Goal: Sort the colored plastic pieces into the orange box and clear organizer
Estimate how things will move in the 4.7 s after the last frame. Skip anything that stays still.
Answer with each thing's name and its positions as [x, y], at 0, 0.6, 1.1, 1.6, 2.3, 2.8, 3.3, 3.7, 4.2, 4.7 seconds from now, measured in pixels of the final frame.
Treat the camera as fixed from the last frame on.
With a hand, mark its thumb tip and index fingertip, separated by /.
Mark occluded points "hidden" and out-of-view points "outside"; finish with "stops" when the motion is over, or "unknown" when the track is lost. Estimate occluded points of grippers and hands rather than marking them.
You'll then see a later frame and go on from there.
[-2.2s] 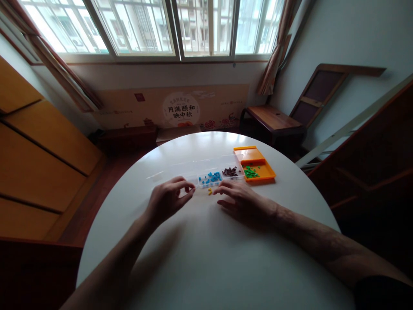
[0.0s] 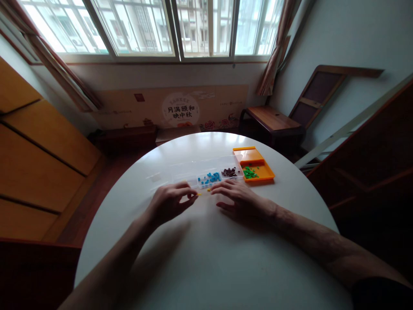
small yellow plastic piece: [199, 194] [167, 189] hidden hidden hidden hidden hidden hidden hidden hidden
small yellow plastic piece: hidden hidden [215, 194] [216, 200] [214, 198] [184, 190] [165, 187] hidden hidden hidden
small yellow plastic piece: [208, 189] [208, 189] [208, 189] [208, 189] [208, 189] [208, 189] [208, 189] [208, 189] [210, 193] [178, 187]
left hand: [194, 195]/[196, 196] [165, 190]/[166, 190] [167, 189]/[167, 190] [200, 198]/[201, 198] [213, 201]/[214, 202] [183, 191]/[183, 192] [163, 186]/[163, 187] [202, 199]/[205, 191] [208, 198]/[209, 198] [176, 187]/[178, 189]
right hand: [217, 204]/[211, 197] [219, 203]/[210, 201] [220, 198]/[212, 195] [219, 198]/[217, 199] [217, 200]/[217, 200] [219, 199]/[219, 199] [220, 198]/[219, 199] stops

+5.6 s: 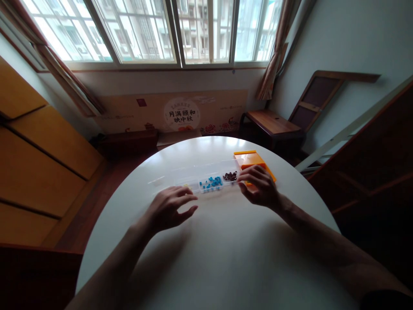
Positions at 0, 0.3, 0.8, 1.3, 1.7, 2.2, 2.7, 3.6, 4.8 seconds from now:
orange hinged box: [253, 166] [253, 166] [253, 166] [256, 169] [256, 170] [257, 169] [261, 169] [266, 180] [268, 182]
left hand: [195, 205]/[197, 202] [208, 218]/[214, 210] [211, 219]/[216, 209] [210, 218]/[215, 209] [210, 219]/[215, 210] [210, 219]/[215, 209] [209, 220]/[213, 210] [208, 221]/[213, 212] [207, 223]/[212, 212]
right hand: [240, 184]/[238, 185] [257, 161]/[257, 148] [255, 166]/[253, 159] [257, 165]/[256, 160] [264, 161]/[264, 160] [262, 160]/[265, 164] [268, 162]/[270, 164] [281, 176]/[279, 174] [260, 178]/[266, 166]

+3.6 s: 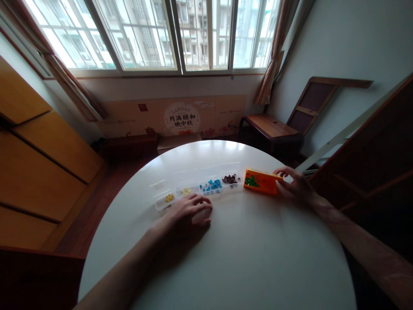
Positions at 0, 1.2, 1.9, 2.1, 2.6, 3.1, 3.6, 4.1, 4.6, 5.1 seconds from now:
clear box of brown pieces: [230, 179] [230, 179] [230, 179] [230, 179] [235, 183] [230, 190] [231, 194] [240, 193] [261, 175] [264, 173]
left hand: [209, 221]/[213, 212] [208, 222]/[212, 212] [208, 222]/[212, 212] [207, 222]/[211, 212] [208, 222]/[212, 212] [209, 220]/[213, 209] [217, 230]/[225, 200] [215, 229]/[223, 200] [214, 221]/[218, 196] [211, 215]/[213, 195]
right hand: [277, 178]/[276, 176] [258, 180]/[263, 169] [246, 173]/[245, 160] [236, 180]/[234, 164] [244, 174]/[240, 172] [242, 197]/[236, 192] [238, 204]/[233, 199] [244, 200]/[242, 187] [263, 183]/[258, 168] [270, 178]/[258, 164]

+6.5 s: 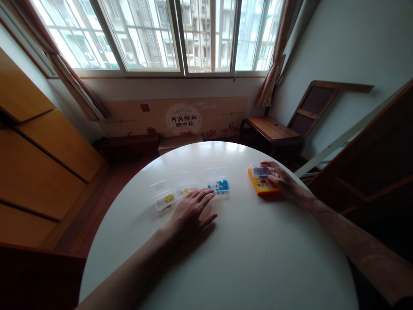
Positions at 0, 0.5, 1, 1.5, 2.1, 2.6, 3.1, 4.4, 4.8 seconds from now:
clear box of blue pieces: [218, 185] [218, 185] [220, 188] [222, 192] [245, 186] [268, 183] stops
clear box of pale yellow pieces: [187, 189] [187, 189] [187, 189] [187, 189] [187, 189] [187, 189] hidden [209, 193] [215, 194]
left hand: [215, 214]/[218, 195] [216, 215]/[219, 197] [215, 217]/[220, 200] [211, 209]/[216, 195] [212, 209]/[215, 194] [213, 208]/[214, 194] [206, 202]/[208, 187] [206, 202]/[211, 199] [203, 199]/[208, 193]
right hand: [267, 178]/[261, 165] [260, 178]/[253, 163] [222, 180]/[216, 173] [224, 200]/[217, 193] [251, 194]/[244, 182] [275, 189]/[266, 179] [271, 189]/[264, 178] [218, 203]/[212, 192] [218, 207]/[220, 194]

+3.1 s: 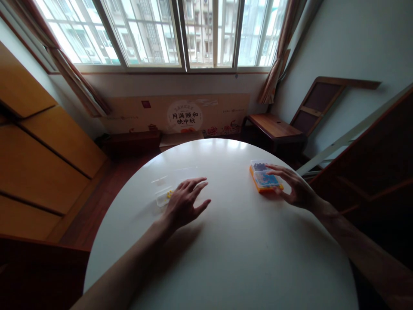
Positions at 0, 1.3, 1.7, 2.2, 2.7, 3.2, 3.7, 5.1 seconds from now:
clear box of pale yellow pieces: hidden [211, 189] [216, 191] [231, 179] [268, 171] stops
clear box of yellow pieces: [163, 196] [163, 196] [163, 196] [163, 196] [163, 196] [163, 196] [168, 193] [210, 194]
left hand: [208, 198]/[209, 183] [207, 199]/[213, 195] [205, 195]/[210, 190] [206, 197]/[210, 187] [206, 198]/[209, 190] [205, 198]/[207, 189] [175, 196]/[170, 172] [208, 201]/[210, 191]
right hand: [274, 187]/[266, 175] [219, 199]/[214, 189] [220, 204]/[222, 190] [235, 188]/[236, 175] [265, 174]/[274, 163] [252, 181]/[256, 169] [222, 209]/[216, 193] [218, 199]/[215, 187]

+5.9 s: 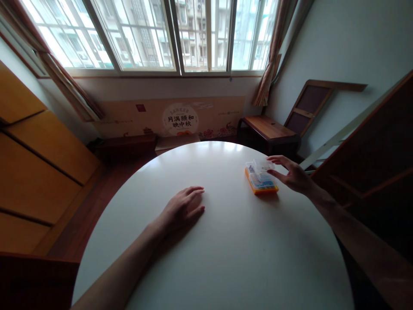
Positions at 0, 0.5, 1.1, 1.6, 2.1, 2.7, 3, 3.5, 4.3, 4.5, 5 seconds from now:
clear box of yellow pieces: [263, 167] [264, 166] [264, 170] [264, 170] [264, 170] [264, 170] [262, 170] [241, 178] [208, 206] stops
left hand: [202, 207]/[206, 194] [203, 207]/[206, 194] [213, 222]/[211, 192] unknown
right hand: [267, 171]/[267, 161] [268, 171]/[266, 158] [228, 217]/[222, 191] [226, 221]/[221, 194] [225, 222]/[220, 194] [235, 201]/[230, 183] [255, 171]/[264, 156] [240, 185]/[237, 170] [213, 217]/[209, 201] [214, 213]/[212, 203] [210, 220]/[209, 203]

